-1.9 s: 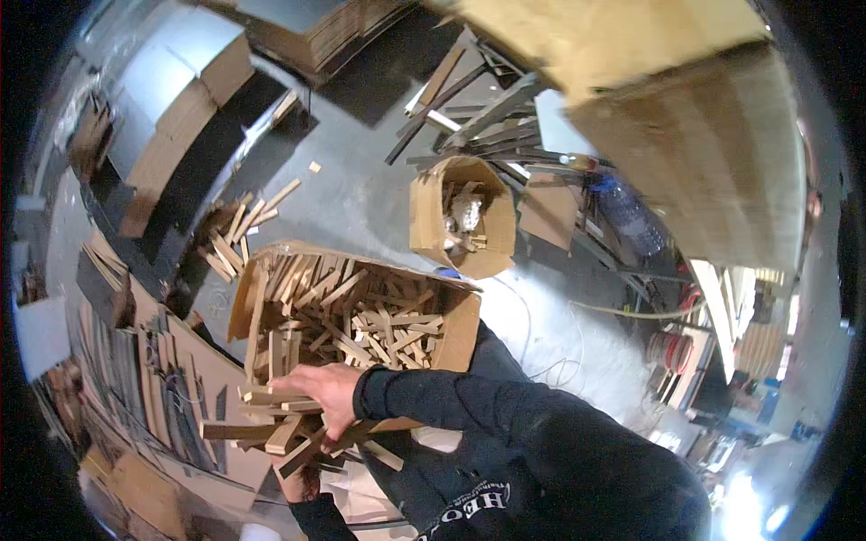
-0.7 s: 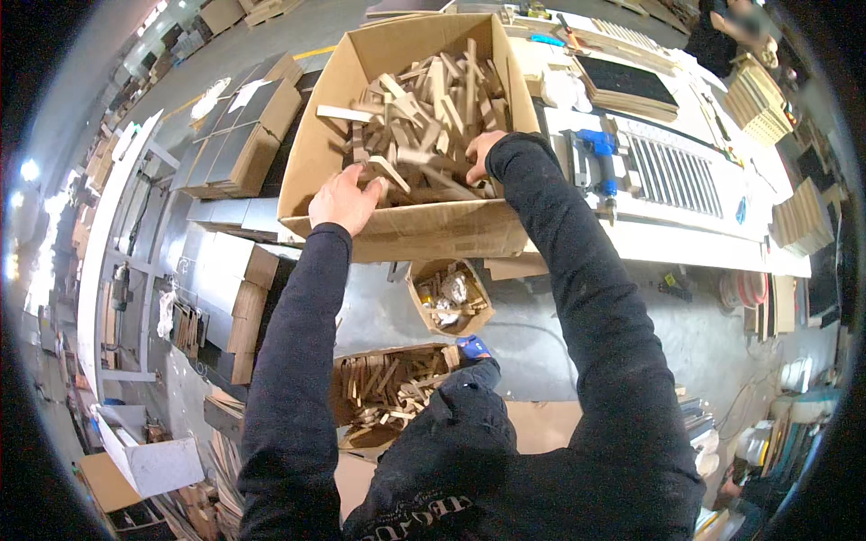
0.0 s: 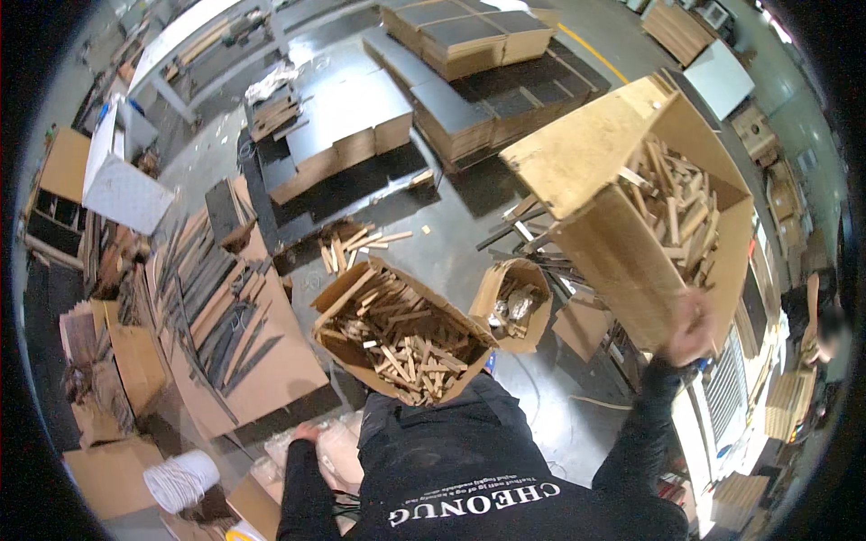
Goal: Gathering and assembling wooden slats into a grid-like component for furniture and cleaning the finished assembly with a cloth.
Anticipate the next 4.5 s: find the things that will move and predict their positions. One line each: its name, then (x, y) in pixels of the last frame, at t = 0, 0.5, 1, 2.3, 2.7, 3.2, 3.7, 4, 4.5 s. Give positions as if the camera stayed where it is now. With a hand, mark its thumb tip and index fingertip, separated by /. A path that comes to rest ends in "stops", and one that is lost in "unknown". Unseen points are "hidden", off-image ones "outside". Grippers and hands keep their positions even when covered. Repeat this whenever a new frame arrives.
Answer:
worn cardboard box of slats: (402, 331) (402, 331) (411, 336) (413, 328) (411, 323) (404, 338) (370, 294) (326, 301) (325, 309)
left hand: (356, 412)/(353, 409) (353, 354)/(336, 336) (349, 305)/(344, 303) (326, 320)/(340, 330) (318, 319)/(331, 332) (311, 259)/(318, 260) (231, 320)/(246, 330) (220, 335)/(236, 342) (221, 321)/(218, 319)
right hand: (696, 312)/(701, 307) (493, 396)/(509, 390) (496, 410)/(509, 421) (508, 415)/(533, 424) (512, 394)/(519, 396) (487, 381)/(495, 387) (478, 335)/(491, 341) (423, 332)/(431, 330) (403, 360)/(417, 349)

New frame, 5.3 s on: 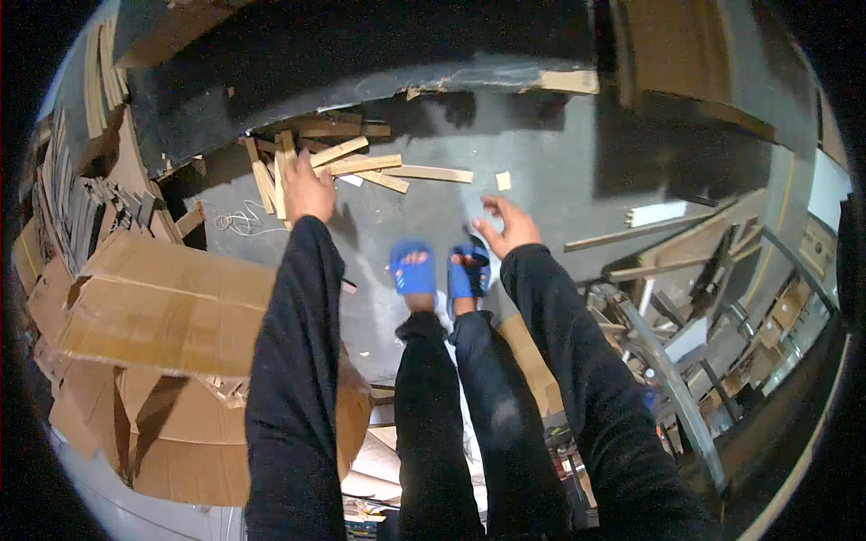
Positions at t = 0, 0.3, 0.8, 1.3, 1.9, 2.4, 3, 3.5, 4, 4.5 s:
bundle of wooden slats: (332, 162) (327, 170) (334, 204) (380, 199) (380, 199) (380, 199) (343, 196) (431, 162) stops
short wooden slat: hidden hidden hidden hidden hidden (579, 99) (561, 126) (554, 110) (565, 128) (539, 136)
left hand: (324, 171)/(304, 152) (280, 119)/(273, 116) (321, 165)/(300, 158) (455, 31)/outside (456, 29)/outside (358, 67)/(343, 50) (312, 200)/(289, 204) (338, 132)/(333, 128) (344, 215)/(322, 212) (350, 297)/(333, 293)
right hand: (479, 224)/(490, 201) (434, 183)/(443, 152) (505, 164)/(513, 152) (590, 12)/(585, 9) (572, 36)/(581, 26) (584, 114)/(595, 95) (567, 150)/(574, 133) (557, 140)/(563, 126) (568, 154)/(566, 141) (555, 156)/(554, 140)

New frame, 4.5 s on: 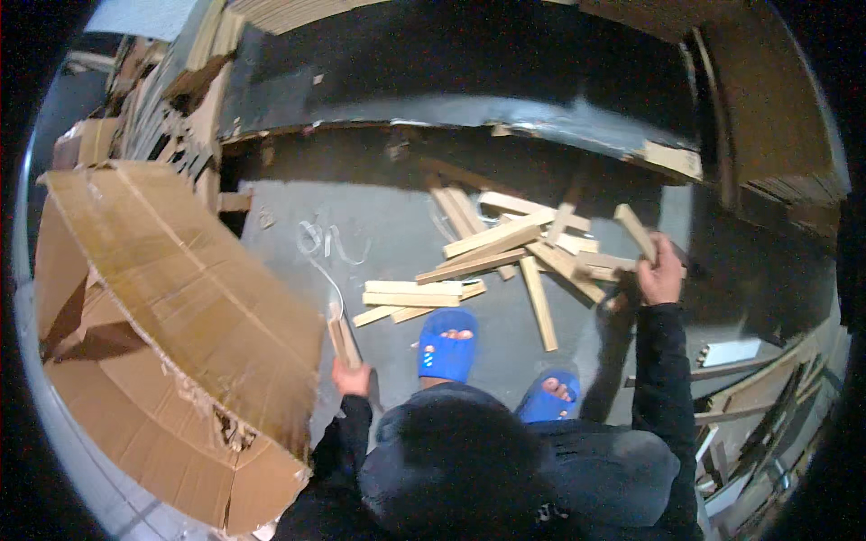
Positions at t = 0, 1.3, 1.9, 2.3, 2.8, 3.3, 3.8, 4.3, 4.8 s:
bundle of wooden slats: (507, 243) (503, 265) (494, 262) (513, 270) (518, 277) (524, 292) (516, 293) (517, 311) (511, 296)
tangled white string: hidden (496, 215) (496, 215) (496, 215) (496, 215) (533, 205) (416, 199) (299, 206) (299, 206)
piece of white string: hidden (597, 232) (597, 232) (597, 232) (597, 232) (597, 232) (597, 232) (575, 265) (394, 211)
left hand: (368, 362)/(353, 349) (409, 322)/(416, 285) (423, 314)/(428, 281) (472, 271)/(492, 250) (459, 288)/(475, 274) (506, 213)/(510, 203) (384, 186)/(379, 186) (539, 229)/(546, 226) (449, 246)/(440, 241)
right hand: (649, 261)/(652, 240) (545, 313)/(562, 244) (568, 323)/(569, 273) (649, 286)/(652, 267) (574, 288)/(588, 255) (538, 331)/(569, 264) (555, 328)/(565, 274) (547, 331)/(541, 288) (547, 318)/(563, 261)

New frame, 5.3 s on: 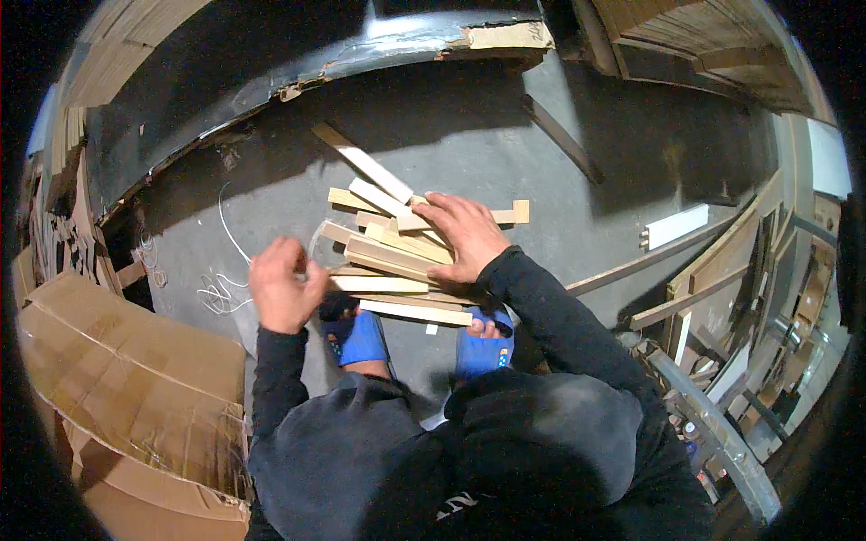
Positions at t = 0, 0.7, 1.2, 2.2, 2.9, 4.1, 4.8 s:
bundle of wooden slats: (399, 250) (398, 252) (407, 248) (407, 248) (406, 245) (415, 239) (407, 222)
left hand: (311, 270)/(301, 267) (124, 276)/(123, 277) (323, 285)/(323, 269) (306, 268)/(301, 232) (279, 256)/(268, 240) (414, 305)/(451, 268) (418, 290)/(421, 297)
right hand: (437, 265)/(424, 204) (434, 251)/(423, 193) (414, 169)/(405, 143) (462, 201)/(467, 173) (456, 212)/(464, 177) (451, 208)/(461, 181) (429, 225)/(448, 163)

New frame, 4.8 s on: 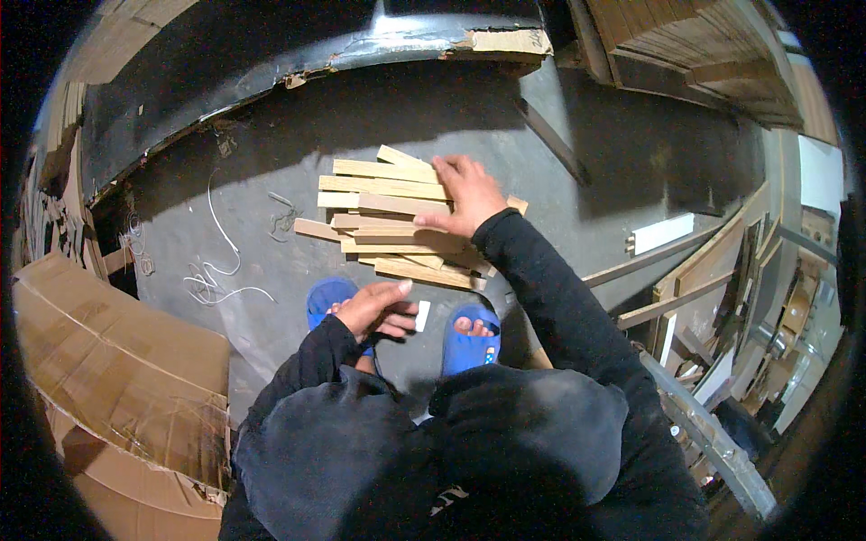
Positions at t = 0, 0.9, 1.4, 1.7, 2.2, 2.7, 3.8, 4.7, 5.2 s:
bundle of wooden slats: (399, 216) (403, 224) (378, 236) (382, 234) (299, 239) (162, 445) hidden hidden hidden
left hand: (408, 285)/(410, 293) (410, 246)/(409, 241) (377, 282)/(383, 266) (378, 261)/(380, 249) (299, 281)/(312, 268) (206, 530)/(195, 441) unknown
right hand: (421, 220)/(443, 161) (419, 240)/(426, 202) (387, 252)/(406, 217) (384, 246)/(390, 216) (322, 273)/(330, 205) outside/(213, 414) unknown

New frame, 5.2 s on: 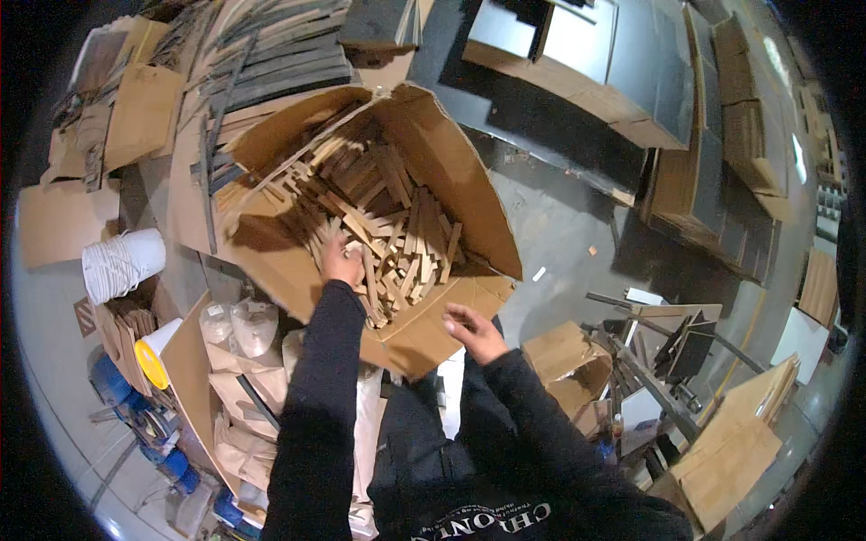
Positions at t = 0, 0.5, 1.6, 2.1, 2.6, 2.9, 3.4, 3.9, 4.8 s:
stack of wooden slats: (355, 183) (355, 183) (361, 183) (365, 188) (365, 186) (384, 193) (415, 206) (408, 248) (473, 469)
left hand: (353, 249)/(340, 236) (335, 142)/(314, 152) (342, 153)/(330, 158) (356, 153)/(346, 159) (349, 169)/(344, 180) (376, 186)/(372, 199) (392, 199)/(398, 214) (375, 249)/(383, 249) (381, 474)/(406, 418)
right hand: (448, 326)/(449, 309) (398, 231)/(399, 236) (382, 218)/(384, 214) (399, 210)/(389, 218) (383, 222)/(392, 220) (403, 202)/(402, 204) (439, 210)/(421, 216) (434, 257)/(425, 260) (495, 511)/(469, 460)

